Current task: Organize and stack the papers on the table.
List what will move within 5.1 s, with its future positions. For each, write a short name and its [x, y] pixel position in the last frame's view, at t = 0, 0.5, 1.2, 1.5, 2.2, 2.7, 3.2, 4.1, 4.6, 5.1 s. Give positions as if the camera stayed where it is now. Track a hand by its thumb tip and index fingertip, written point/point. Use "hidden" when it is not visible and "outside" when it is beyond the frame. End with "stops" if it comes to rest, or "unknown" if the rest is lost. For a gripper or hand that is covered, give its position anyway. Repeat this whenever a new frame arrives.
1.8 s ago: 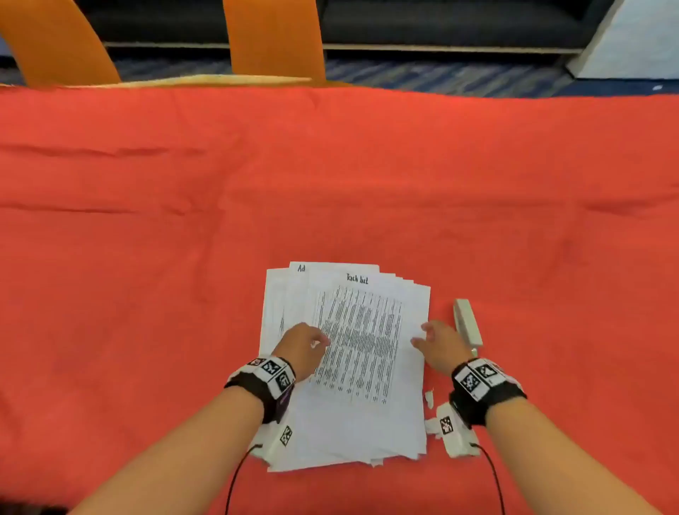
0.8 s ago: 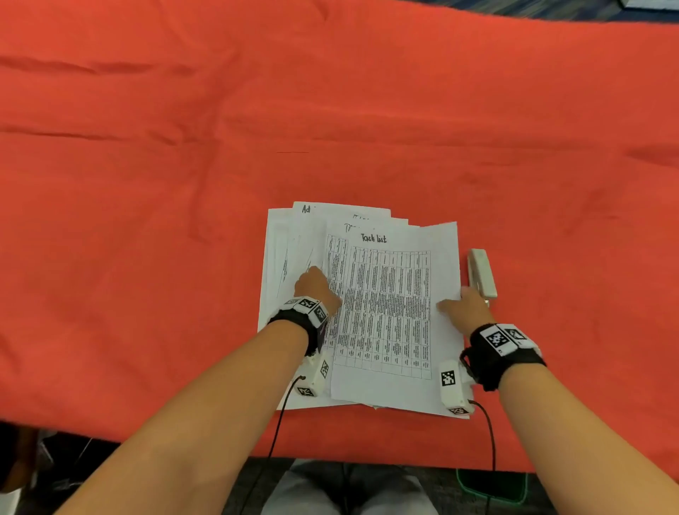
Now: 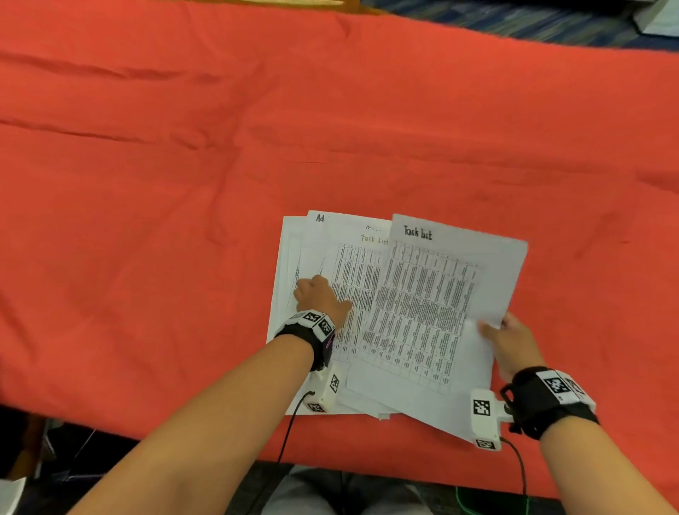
stack of printed papers: [412, 319] [390, 321] [388, 318] [392, 319] [386, 305] [376, 280] [374, 242] [370, 238] [408, 273] [369, 318]
left hand: [349, 302]/[326, 284] [335, 308]/[324, 280] [325, 297]/[321, 282] [330, 298]/[311, 278] [342, 291]/[308, 266] [335, 264]/[330, 247] [325, 240]/[307, 222] [321, 231]/[316, 220] [298, 287]/[297, 278] [297, 294]/[280, 279]
right hand: [479, 327]/[475, 312] [448, 318]/[444, 310] [443, 319]/[442, 305] [447, 322]/[445, 308] [437, 303]/[435, 288] [423, 288]/[426, 267] [419, 251]/[433, 222] [394, 243]/[398, 228] [440, 265]/[450, 259] [410, 300]/[418, 294]

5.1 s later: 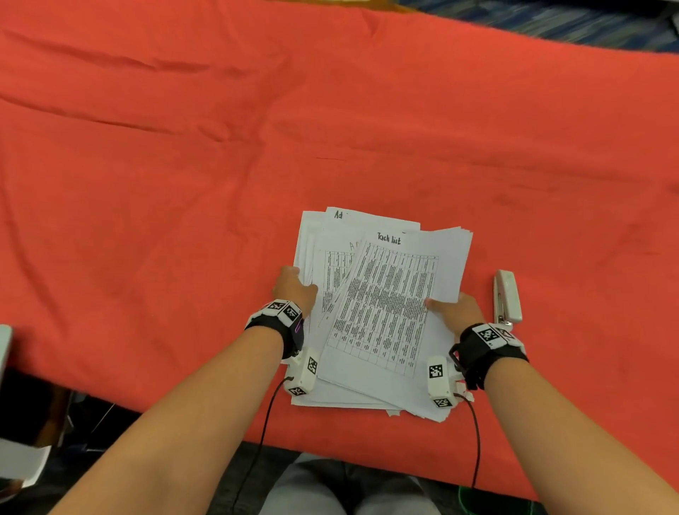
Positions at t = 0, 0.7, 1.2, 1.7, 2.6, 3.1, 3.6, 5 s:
stack of printed papers: [384, 315] [373, 313] [391, 195] [369, 228] [352, 227] [358, 231] [359, 230] [386, 248]
left hand: [314, 287]/[297, 272] [335, 291]/[327, 274] [325, 211]/[322, 188] [334, 237]/[321, 210] [292, 135]/[275, 140] [328, 206]/[293, 165] [326, 224]/[317, 202] [310, 255]/[312, 241]
right hand: [425, 300]/[433, 295] [405, 303]/[408, 293] [432, 242]/[439, 222] [394, 248]/[407, 220] [387, 231]/[397, 204] [399, 207]/[410, 189] [381, 243]/[390, 227] [421, 267]/[424, 259]

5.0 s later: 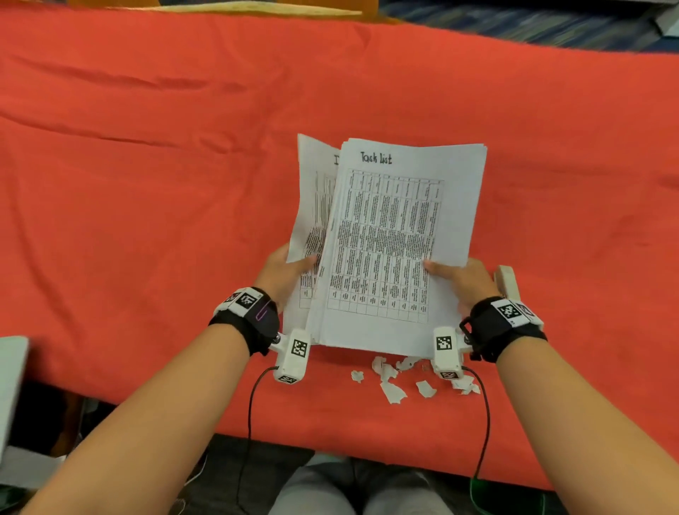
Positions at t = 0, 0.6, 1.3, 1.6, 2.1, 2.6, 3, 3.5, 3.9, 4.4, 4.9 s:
stack of printed papers: [388, 246] [385, 206] [369, 226] [366, 220] [362, 175] [380, 231] [380, 233] [377, 242] stops
left hand: [316, 256]/[317, 243] [342, 236]/[334, 224] [337, 224]/[329, 205] [331, 201]/[327, 190] [300, 192]/[293, 187] [308, 243]/[304, 226] [319, 238]/[309, 221] [285, 219]/[298, 235] [298, 219]/[298, 234] [299, 215]/[300, 235] [326, 235]/[322, 232]
right hand: [422, 264]/[425, 257] [411, 236]/[417, 221] [399, 234]/[408, 211] [398, 233]/[405, 217] [444, 233]/[448, 217] [457, 242]/[462, 229] [437, 243]/[445, 234] [466, 208]/[465, 233] [472, 215]/[476, 239] [475, 214]/[473, 233] [383, 219]/[403, 169]

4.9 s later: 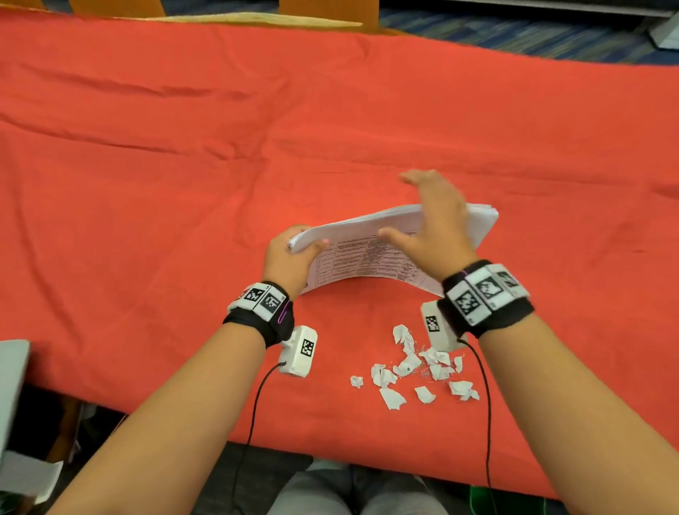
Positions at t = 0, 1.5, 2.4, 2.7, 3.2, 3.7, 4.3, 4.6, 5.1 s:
stack of printed papers: [380, 247] [399, 237] [398, 231] [398, 229] [398, 230] [400, 228] [396, 234] [402, 237] [402, 238]
left hand: [326, 240]/[323, 238] [337, 202]/[344, 188] [336, 189]/[339, 188] [331, 170]/[342, 190] [335, 170]/[337, 196] [355, 191]/[347, 193] [340, 202]/[344, 197] [340, 188]/[346, 177] [342, 203]/[348, 198]
right hand: [383, 225]/[403, 176] [447, 235]/[453, 215] [454, 203]/[462, 184] [480, 167]/[462, 186] [467, 170]/[470, 194] [459, 177]/[463, 184] [466, 217]/[458, 204] [477, 206]/[472, 186] [476, 219]/[471, 204]

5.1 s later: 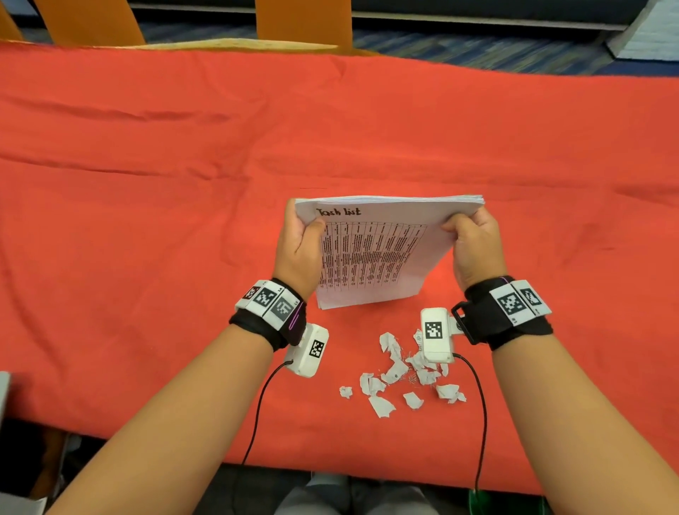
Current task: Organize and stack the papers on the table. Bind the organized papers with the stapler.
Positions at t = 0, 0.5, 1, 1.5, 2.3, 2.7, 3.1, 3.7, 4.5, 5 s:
stack of printed papers: [378, 248] [384, 262] [361, 333] [362, 334] [360, 342] [361, 344] [365, 349] [366, 347] [367, 346] [368, 337]
white stapler: hidden hidden [485, 305] [431, 210] [340, 229] [339, 232] [338, 234] [344, 233] [346, 230] [354, 224]
left hand: [319, 218]/[324, 213] [320, 174]/[322, 160] [318, 264]/[318, 258] [315, 268]/[316, 263] [318, 266]/[320, 265] [321, 266]/[321, 267] [326, 270]/[324, 275] [326, 281]/[327, 289] [330, 280]/[335, 285] [324, 315]/[332, 311]
right hand: [446, 227]/[440, 213] [447, 185]/[445, 164] [475, 297]/[493, 312] [409, 213]/[421, 194] [321, 206]/[326, 212] [320, 209]/[324, 216] [319, 204]/[328, 225] [325, 205]/[334, 226] [327, 211]/[336, 223] [333, 204]/[342, 215]

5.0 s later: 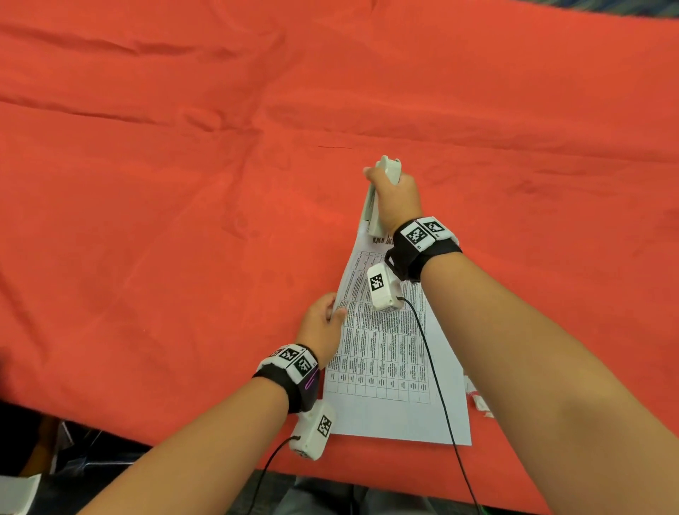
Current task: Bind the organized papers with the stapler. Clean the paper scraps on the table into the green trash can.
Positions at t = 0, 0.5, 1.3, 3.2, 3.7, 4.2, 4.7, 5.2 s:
stack of printed papers: [396, 334] [381, 290] [265, 267] hidden hidden [266, 277] stops
white stapler: [382, 195] [530, 210] [546, 260] hidden [545, 261] stops
left hand: [345, 306]/[353, 301] [323, 276]/[329, 268] [218, 253]/[223, 242] unknown
right hand: [365, 170]/[375, 184] [527, 181]/[526, 198] [544, 247]/[577, 248] unknown

